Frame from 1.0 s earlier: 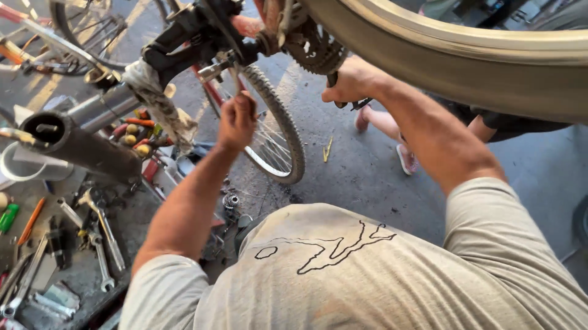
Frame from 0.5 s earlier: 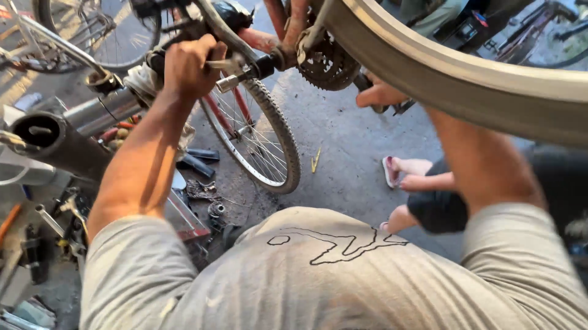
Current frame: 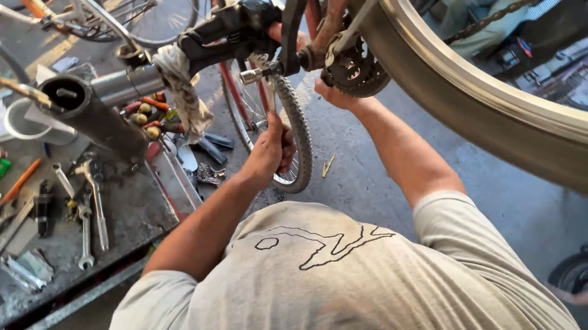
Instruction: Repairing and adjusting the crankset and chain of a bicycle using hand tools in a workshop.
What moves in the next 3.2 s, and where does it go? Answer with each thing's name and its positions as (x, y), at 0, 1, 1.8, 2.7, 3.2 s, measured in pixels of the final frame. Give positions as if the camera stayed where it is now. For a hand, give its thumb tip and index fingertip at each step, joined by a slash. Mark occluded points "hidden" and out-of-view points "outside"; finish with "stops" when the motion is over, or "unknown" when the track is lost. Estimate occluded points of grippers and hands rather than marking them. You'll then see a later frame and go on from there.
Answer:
silver wrench: (270, 103) (248, 73) (274, 123) (289, 103) (271, 85)
bicycle crankset with pedal: (355, 69) (347, 67) (356, 70) (346, 52) (354, 57)
left hand: (272, 112)/(291, 141) (254, 70)/(250, 63) (271, 143)/(278, 159) (318, 130)/(291, 112) (278, 104)/(277, 104)
right hand: (312, 86)/(331, 90) (361, 115)/(377, 124) (312, 78)/(326, 81) (328, 97)/(336, 104) (338, 117)/(346, 120)

